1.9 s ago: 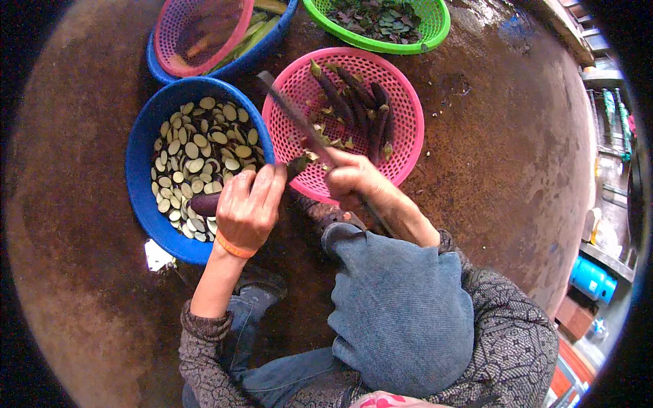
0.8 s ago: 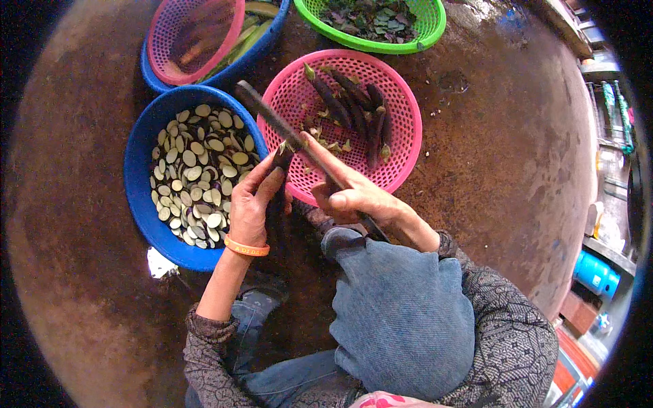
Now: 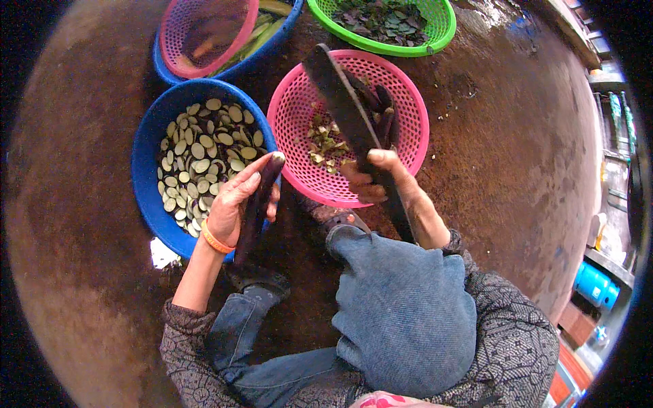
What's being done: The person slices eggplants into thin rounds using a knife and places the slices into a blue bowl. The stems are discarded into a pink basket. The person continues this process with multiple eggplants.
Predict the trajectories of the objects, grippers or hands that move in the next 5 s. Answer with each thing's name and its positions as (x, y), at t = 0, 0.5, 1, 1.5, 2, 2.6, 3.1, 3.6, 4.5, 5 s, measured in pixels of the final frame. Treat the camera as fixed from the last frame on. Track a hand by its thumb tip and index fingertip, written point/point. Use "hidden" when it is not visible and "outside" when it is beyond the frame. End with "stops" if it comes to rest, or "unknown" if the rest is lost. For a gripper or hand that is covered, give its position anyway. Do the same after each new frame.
large dark knife: (357, 128) (338, 137) (266, 150) (199, 237) (200, 199) (191, 233) (192, 246) (195, 237) (194, 240) (205, 203)
purple eggplant: (258, 204) (276, 202) (212, 231) (196, 260) (217, 268) (209, 272) (209, 264) (210, 266) (211, 265) (218, 267)
left hand: (256, 172)/(274, 159) (277, 169)/(295, 155) (197, 196)/(206, 166) (161, 224)/(187, 204) (199, 237)/(212, 213) (186, 234)/(204, 222) (177, 231)/(193, 207) (190, 234)/(209, 224) (188, 234)/(210, 226) (198, 242)/(218, 233)
right hand: (364, 152)/(337, 148) (344, 164)/(335, 127) (287, 203)/(265, 149) (230, 268)/(194, 182) (206, 230)/(199, 183) (215, 261)/(187, 193) (221, 276)/(191, 200) (220, 264)/(199, 204) (217, 270)/(197, 205) (210, 232)/(214, 186)

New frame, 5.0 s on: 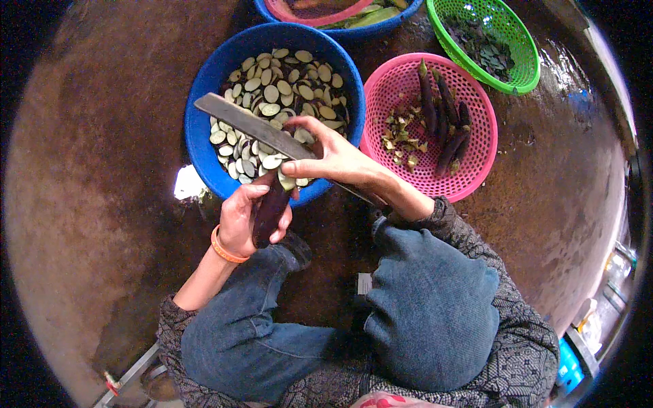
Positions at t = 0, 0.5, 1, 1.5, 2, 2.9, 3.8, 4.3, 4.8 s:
large dark knife: (281, 141) (260, 182) (263, 165) (259, 175) (271, 154) (265, 159) (264, 158) (255, 186) (263, 159)
purple eggplant: (271, 211) (260, 206) (261, 192) (264, 203) (263, 189) (269, 190) (274, 190) (265, 161) (274, 185)
left hand: (259, 177)/(287, 175) (234, 166)/(260, 159) (240, 159)/(262, 156) (242, 167)/(267, 159) (240, 165)/(261, 158) (253, 168)/(276, 165) (265, 174)/(289, 164) (242, 174)/(258, 159) (260, 178)/(286, 165)
right hand: (284, 171)/(289, 130) (281, 220)/(271, 136) (284, 203)/(287, 116) (282, 208)/(270, 138) (285, 189)/(290, 120) (282, 197)/(282, 131) (281, 199)/(277, 140) (284, 229)/(268, 137) (281, 200)/(277, 153)

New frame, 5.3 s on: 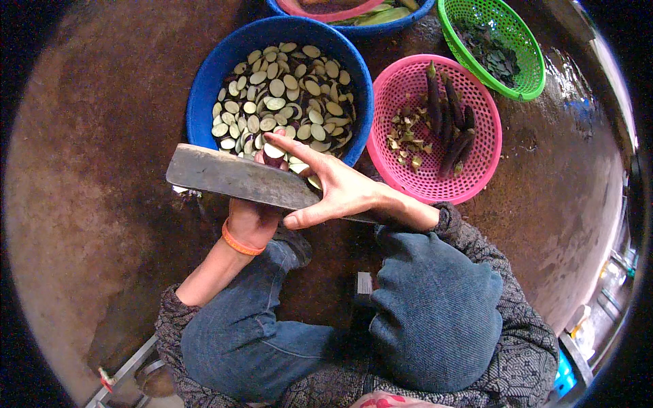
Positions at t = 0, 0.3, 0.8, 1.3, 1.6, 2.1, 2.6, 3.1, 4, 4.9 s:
large dark knife: (263, 184) (262, 168) (275, 156) (275, 180) (279, 186) (412, 102) (501, 139) (426, 117) stops
purple eggplant with green stem: (434, 99) (434, 99) (434, 99) (434, 99) (434, 99) (434, 99) (435, 100) (400, 136) (374, 154) (383, 147)
left hand: (251, 157)/(275, 137) (267, 171)/(280, 159) (252, 166)/(278, 162) (248, 174)/(271, 169) (238, 180)/(259, 176) (377, 97)/(385, 91) (438, 111)/(429, 92) (405, 144)/(406, 114) (370, 162)/(374, 142) (378, 157)/(384, 130)
right hand: (290, 227)/(273, 134) (283, 208)/(277, 147) (290, 194)/(292, 114) (282, 157)/(281, 130) (280, 169)/(285, 129) (410, 156)/(414, 95) (493, 168)/(477, 134) (426, 194)/(431, 121) (417, 175)/(421, 126) (424, 167)/(415, 128)

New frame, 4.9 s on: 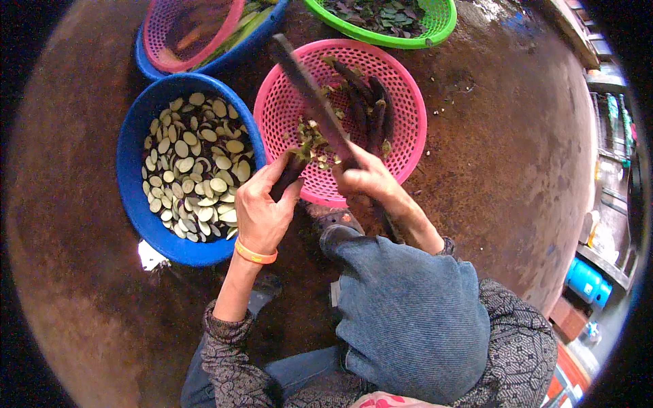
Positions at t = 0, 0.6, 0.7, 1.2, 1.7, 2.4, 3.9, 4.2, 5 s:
large dark knife: (329, 122) (287, 142) (289, 139) (316, 134) (350, 118) (322, 123) (175, 236) (175, 239) (169, 236)
purple eggplant with green stem: (287, 178) (283, 175) (286, 176) (303, 188) (279, 205) (276, 205) (190, 270) (191, 271) (194, 277)
left hand: (295, 184)/(290, 155) (294, 184)/(295, 162) (294, 184)/(295, 163) (308, 190)/(309, 164) (274, 173)/(291, 157) (279, 170)/(290, 152) (163, 234)/(183, 217) (165, 239)/(181, 213) (171, 238)/(188, 216)
right hand: (337, 180)/(325, 135) (321, 209)/(307, 148) (318, 206)/(308, 156) (334, 180)/(319, 164) (353, 161)/(345, 119) (330, 172)/(318, 139) (215, 273)/(187, 182) (208, 271)/(181, 194) (204, 268)/(182, 196)

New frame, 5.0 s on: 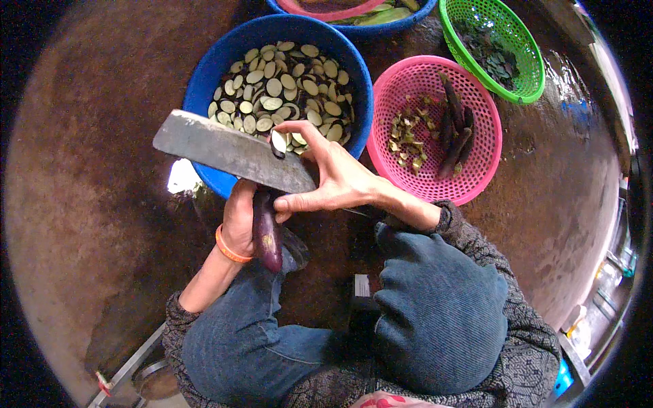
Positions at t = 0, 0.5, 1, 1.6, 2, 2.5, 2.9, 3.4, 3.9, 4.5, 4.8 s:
large dark knife: (255, 161) (259, 164) (259, 155) (258, 175) (271, 147) (261, 165) (280, 134) (261, 159) (269, 153) (268, 149) (283, 132)
purple eggplant with green stem: (265, 212) (259, 205) (268, 216) (269, 209) (272, 204) (274, 209) (267, 202) (277, 211) (269, 194) (283, 209) (269, 197)
left hand: (255, 163)/(280, 151) (243, 161)/(265, 144) (258, 171)/(284, 169) (251, 165)/(274, 148) (257, 164)/(281, 156) (263, 165)/(285, 156) (253, 167)/(279, 162) (265, 168)/(289, 162) (248, 163)/(271, 154) (272, 169)/(294, 175) (257, 166)/(285, 168)
right hand: (283, 206)/(284, 129) (294, 213)/(287, 120) (287, 198)/(291, 140) (290, 219)/(283, 130) (296, 196)/(291, 121) (290, 208)/(290, 127) (297, 184)/(301, 121) (288, 210)/(285, 141) (298, 204)/(295, 119) (289, 198)/(290, 146) (295, 179)/(303, 116)

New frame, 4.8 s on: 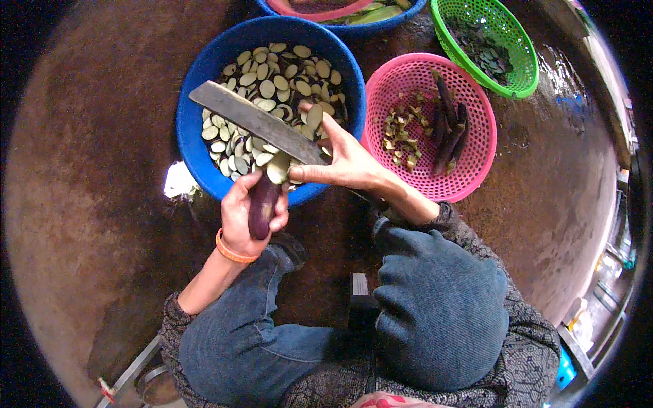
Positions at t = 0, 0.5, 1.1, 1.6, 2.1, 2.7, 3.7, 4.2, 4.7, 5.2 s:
large dark knife: (278, 134) (252, 186) (261, 154) (267, 152) (258, 157) (255, 175) (269, 147) (252, 186) (272, 138) (249, 199)
purple eggplant with green stem: (265, 199) (260, 213) (272, 205) (261, 188) (274, 205) (259, 201) (268, 185) (272, 172) (270, 187) (267, 168)
left hand: (252, 169)/(280, 170) (240, 170)/(262, 151) (256, 169)/(284, 177) (244, 162)/(267, 162) (259, 173)/(283, 179) (246, 166)/(265, 162) (249, 156)/(277, 158) (251, 165)/(266, 162) (256, 167)/(277, 175) (246, 162)/(271, 147)
right hand: (290, 180)/(297, 117) (289, 232)/(276, 132) (284, 194)/(291, 153) (295, 196)/(304, 110) (285, 207)/(283, 154) (292, 220)/(296, 120) (294, 193)/(292, 119) (283, 228)/(276, 143) (287, 184)/(294, 128) (282, 238)/(271, 144)

